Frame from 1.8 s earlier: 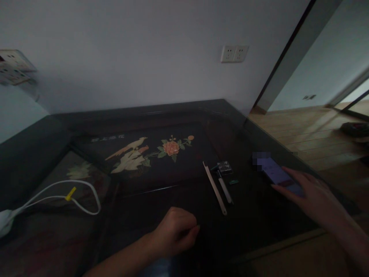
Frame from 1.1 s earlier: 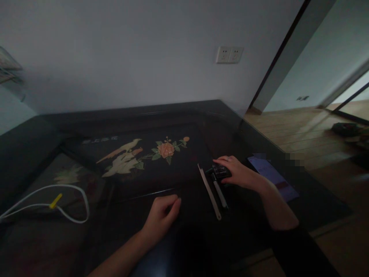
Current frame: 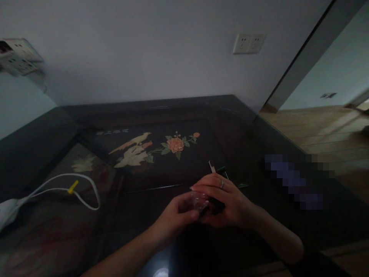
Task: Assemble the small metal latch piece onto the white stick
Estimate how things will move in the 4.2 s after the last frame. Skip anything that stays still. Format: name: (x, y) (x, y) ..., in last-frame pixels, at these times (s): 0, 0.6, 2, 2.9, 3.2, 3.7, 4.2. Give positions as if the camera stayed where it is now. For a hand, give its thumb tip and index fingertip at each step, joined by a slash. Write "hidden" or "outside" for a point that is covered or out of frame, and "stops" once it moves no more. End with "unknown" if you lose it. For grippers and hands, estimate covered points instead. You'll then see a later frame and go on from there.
small clear plastic case: (200, 202) (193, 189) (194, 196) (194, 199) (199, 201) (203, 200) (204, 198)
small metal latch piece: (243, 185) (243, 185) (203, 184) (207, 203) (207, 202) hidden hidden
left hand: (200, 214)/(209, 201) (195, 195)/(200, 185) (198, 211)/(199, 187) (187, 206)/(200, 194) (196, 209)/(207, 195) (200, 208)/(207, 188) (200, 204)/(209, 191)
right hand: (199, 219)/(190, 190) (248, 177)/(245, 174) (205, 193)/(200, 182) (212, 199)/(207, 200) (213, 199)/(210, 199) (208, 197)/(205, 200) (208, 194)/(208, 199)

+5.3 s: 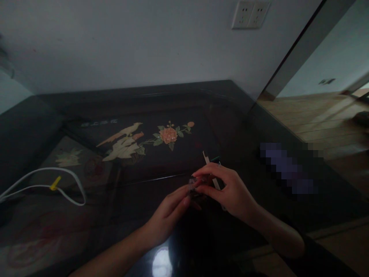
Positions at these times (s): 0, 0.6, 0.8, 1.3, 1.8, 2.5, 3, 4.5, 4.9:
small clear plastic case: (197, 187) (196, 189) (183, 174) (146, 160) (132, 159) (137, 161) (142, 166) (141, 173) (142, 173)
long flat white stick: (215, 182) (215, 182) (215, 182) (215, 182) (215, 182) (212, 184) (212, 186) (154, 175) (146, 177)
gray-handled razor with dark head: hidden hidden (225, 180) (225, 180) (225, 180) (222, 185) (222, 185) (164, 179) (157, 180)
left hand: (192, 197)/(203, 184) (193, 199)/(203, 187) (183, 180)/(190, 175) (142, 161)/(144, 159) (127, 162)/(128, 157) (136, 164)/(133, 155) (144, 172)/(143, 158) (144, 179)/(145, 166) (148, 176)/(150, 160)
right hand: (196, 186)/(192, 177) (198, 184)/(194, 173) (219, 153)/(215, 154) (219, 162)/(226, 170) (216, 168)/(225, 176) (209, 171)/(219, 177) (211, 178)/(217, 169) (154, 172)/(158, 166) (152, 177)/(155, 170)

